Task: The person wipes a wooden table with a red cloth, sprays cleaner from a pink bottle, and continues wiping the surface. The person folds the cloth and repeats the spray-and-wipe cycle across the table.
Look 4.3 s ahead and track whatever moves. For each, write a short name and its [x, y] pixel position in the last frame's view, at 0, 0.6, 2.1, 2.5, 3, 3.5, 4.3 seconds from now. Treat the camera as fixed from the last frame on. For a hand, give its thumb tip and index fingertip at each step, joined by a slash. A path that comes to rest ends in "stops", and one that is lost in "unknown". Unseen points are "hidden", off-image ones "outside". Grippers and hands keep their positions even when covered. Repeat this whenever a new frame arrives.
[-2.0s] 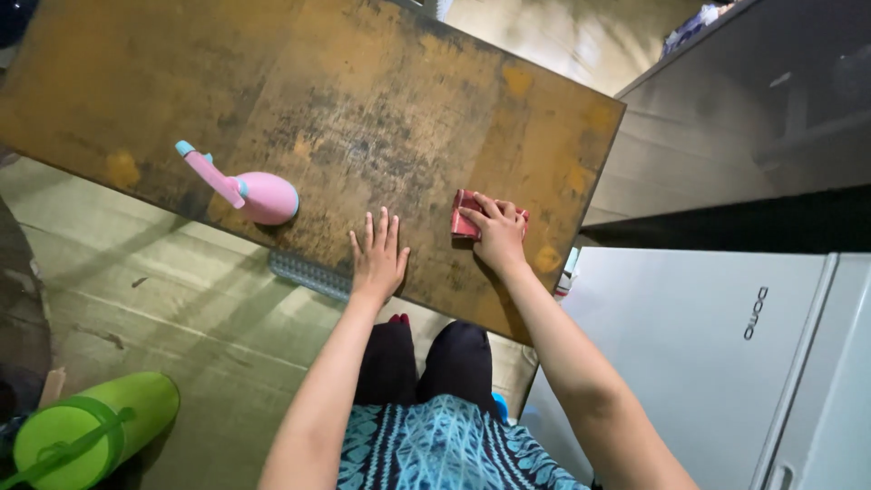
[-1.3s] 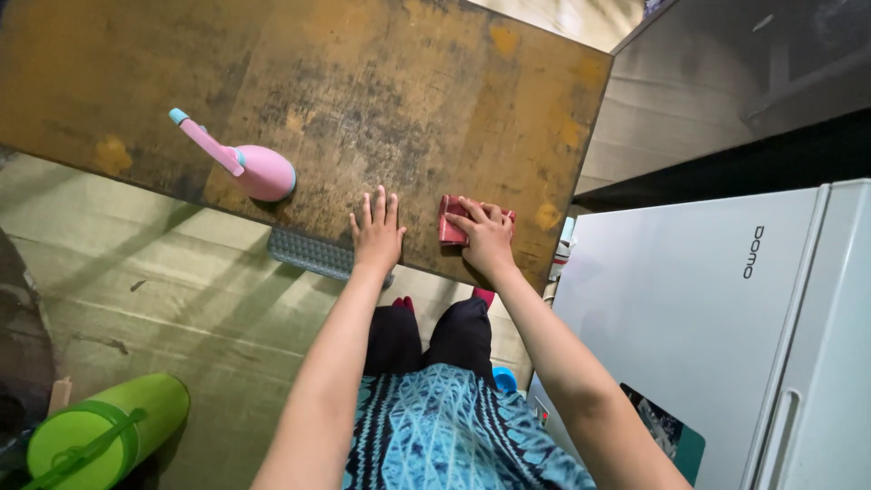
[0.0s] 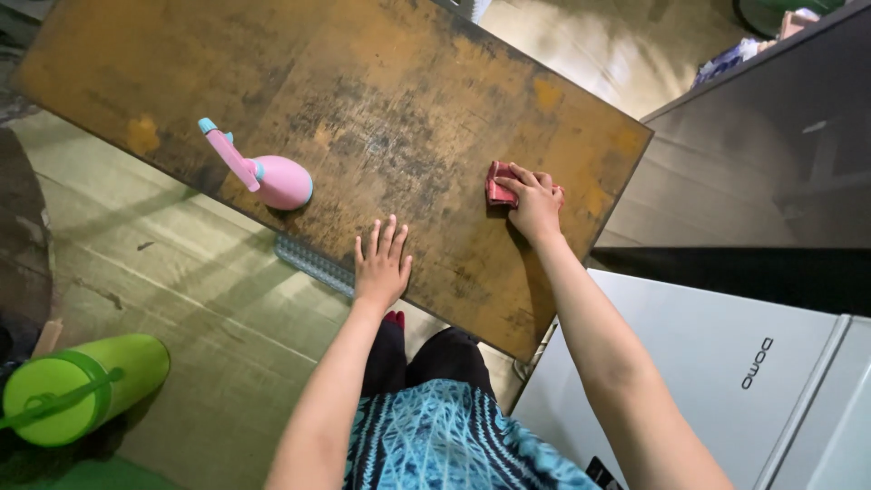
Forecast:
red checkered cloth: [513, 186] [491, 241] [489, 347] [466, 334] [393, 296] [368, 290] [462, 283]
left hand: [409, 259]/[405, 228] [406, 261]/[402, 229] [387, 313]/[385, 279] [374, 303]/[364, 271] [289, 265]/[249, 232] [280, 258]/[237, 224] [320, 279]/[306, 242]
right hand: [519, 213]/[498, 183] [492, 266]/[475, 236] [492, 372]/[470, 346] [467, 359]/[444, 332] [391, 323]/[370, 295] [370, 317]/[344, 287] [460, 311]/[445, 273]

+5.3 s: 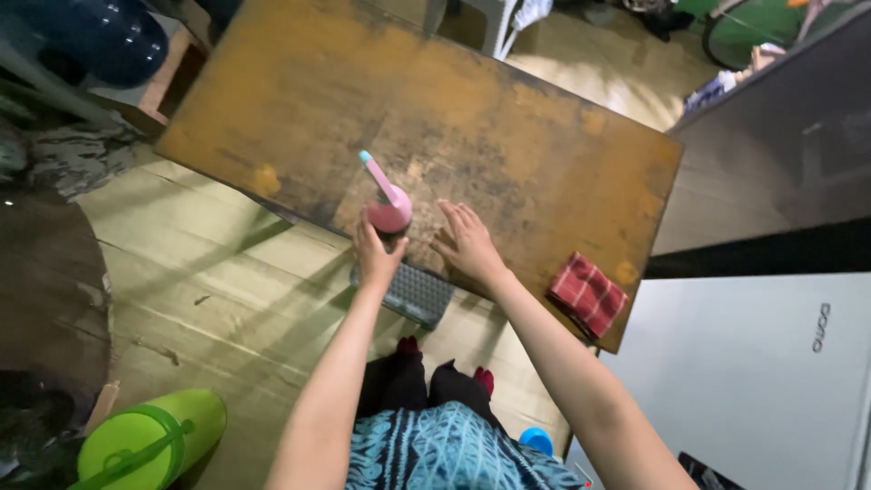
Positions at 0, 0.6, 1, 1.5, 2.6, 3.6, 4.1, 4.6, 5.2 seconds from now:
pink spray bottle: [388, 206] [390, 207] [445, 225] [531, 314] [539, 344] [556, 268] [574, 223] [579, 195] [557, 198]
left hand: [408, 241]/[365, 207] [402, 237]/[374, 196] [445, 265]/[434, 212] [543, 354]/[523, 303] [456, 308]/[444, 279] [440, 259]/[432, 231] [455, 227]/[445, 198] [461, 222]/[449, 196] [452, 223]/[445, 200]
right hand: [429, 245]/[440, 201] [384, 216]/[389, 194] [434, 223]/[467, 181] [524, 279]/[532, 265] [531, 293]/[531, 295] [564, 206]/[557, 219] [583, 160]/[575, 172] [583, 133]/[576, 145] [554, 136]/[550, 148]

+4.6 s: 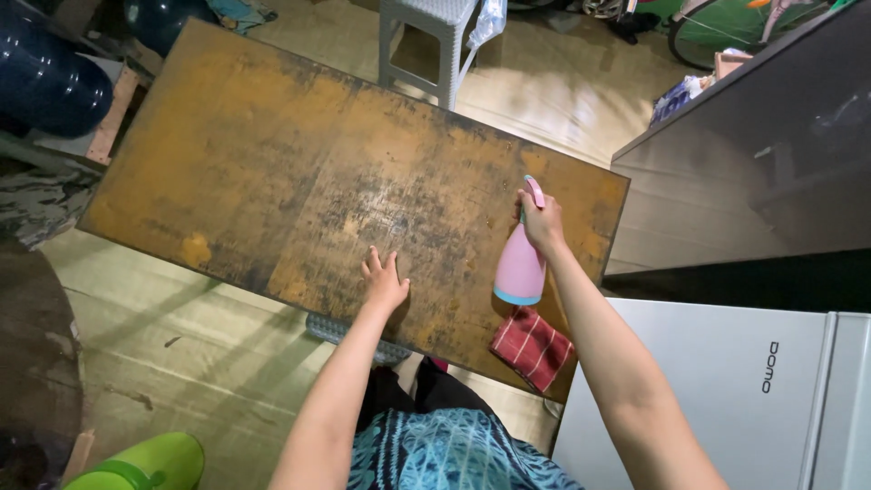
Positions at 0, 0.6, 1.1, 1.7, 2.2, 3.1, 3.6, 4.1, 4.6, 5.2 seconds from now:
pink spray bottle: [521, 255] [496, 262] [473, 316] [457, 372] [443, 400] [426, 454] [373, 386] [254, 296] [212, 263] [227, 258]
left hand: [407, 282]/[393, 255] [396, 285]/[388, 260] [371, 313]/[364, 283] [356, 344]/[351, 312] [352, 354]/[346, 321] [349, 359]/[346, 328] [347, 380]/[351, 331] [293, 323]/[249, 287] [256, 285]/[215, 259] [287, 307]/[269, 292]
right hand: [517, 195]/[512, 206] [485, 201]/[483, 212] [466, 251]/[463, 261] [445, 306]/[444, 315] [431, 333]/[428, 346] [407, 390]/[405, 404] [356, 335]/[360, 336] [215, 273]/[217, 255] [175, 258]/[176, 228] [258, 271]/[259, 227]

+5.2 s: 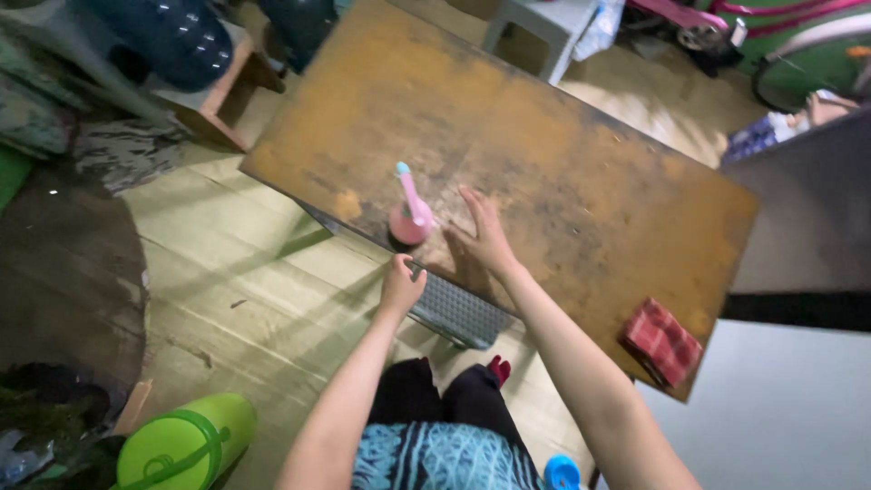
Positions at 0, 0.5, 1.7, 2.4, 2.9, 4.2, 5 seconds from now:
red checkered cloth: [661, 340] [661, 340] [593, 303] [590, 320] [599, 288] [595, 360] [585, 318]
left hand: [426, 275]/[409, 259] [492, 308]/[486, 274] [495, 328]/[489, 287] [496, 327]/[488, 286] [497, 331]/[488, 287] [493, 335]/[486, 286] [508, 312]/[500, 280]
right hand: [446, 231]/[460, 189] [612, 309]/[636, 279] [600, 324]/[577, 299] [600, 338]/[577, 315] [607, 310]/[587, 281] [608, 383]/[583, 359] [589, 336]/[574, 304]

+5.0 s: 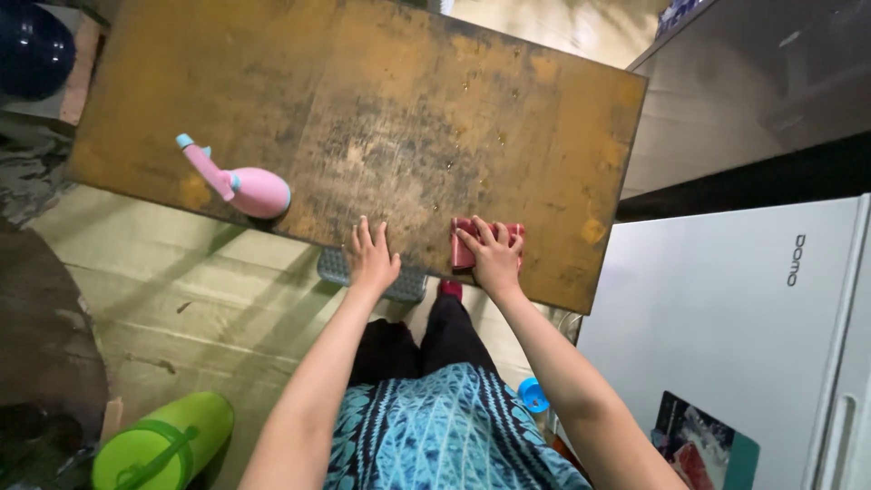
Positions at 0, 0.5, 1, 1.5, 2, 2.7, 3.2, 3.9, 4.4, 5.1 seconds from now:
red checkered cloth: [483, 244] [506, 176] [521, 140] [528, 104] [532, 75] [532, 47] [557, 52] [503, 38] [501, 80] [486, 32]
left hand: [396, 257]/[382, 226] [418, 188]/[401, 160] [427, 147]/[423, 120] [428, 141]/[427, 106] [430, 138]/[424, 90] [430, 140]/[425, 93] [431, 138]/[426, 90] [429, 131]/[425, 84] [430, 136]/[424, 91] [429, 138]/[425, 93]
right hand: [482, 261]/[460, 233] [503, 191]/[481, 167] [518, 160]/[496, 129] [528, 124]/[507, 92] [533, 93]/[510, 66] [533, 65]/[513, 41] [556, 72]/[541, 43] [503, 59]/[482, 34] [504, 97]/[480, 75] [489, 55]/[465, 31]

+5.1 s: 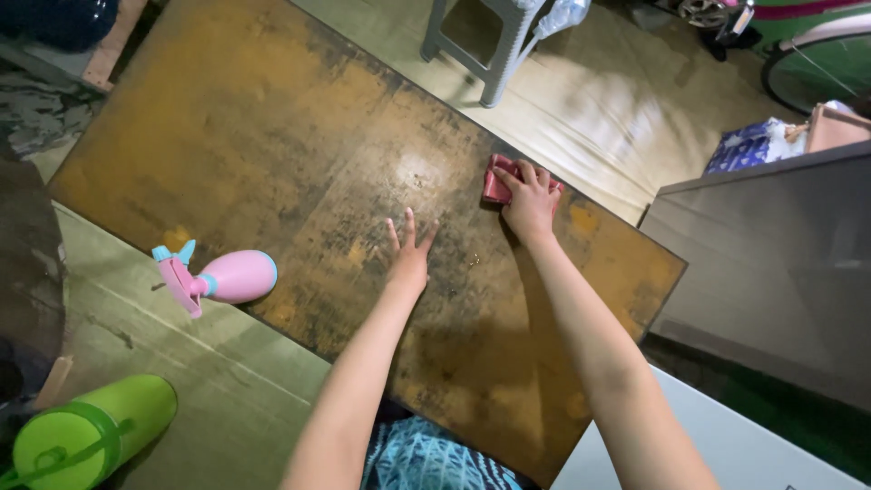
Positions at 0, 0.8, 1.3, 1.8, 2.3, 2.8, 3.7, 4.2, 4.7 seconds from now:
red checkered cloth: [517, 184] [500, 210] [491, 263] [467, 317] [483, 307] [523, 247] [485, 259] [450, 322] [425, 372]
left hand: [423, 274]/[432, 223] [416, 276]/[427, 223] [412, 281]/[396, 245] [385, 319]/[375, 279] [381, 314]/[370, 276] [386, 304]/[374, 267] [384, 308]/[373, 270] [359, 344]/[359, 308] [347, 370]/[350, 334]
right hand: [513, 209]/[496, 174] [500, 234]/[480, 201] [487, 287]/[471, 252] [462, 340]/[448, 305] [483, 321]/[464, 295] [523, 267]/[507, 236] [484, 281]/[466, 248] [448, 346]/[429, 310] [421, 395]/[404, 359]

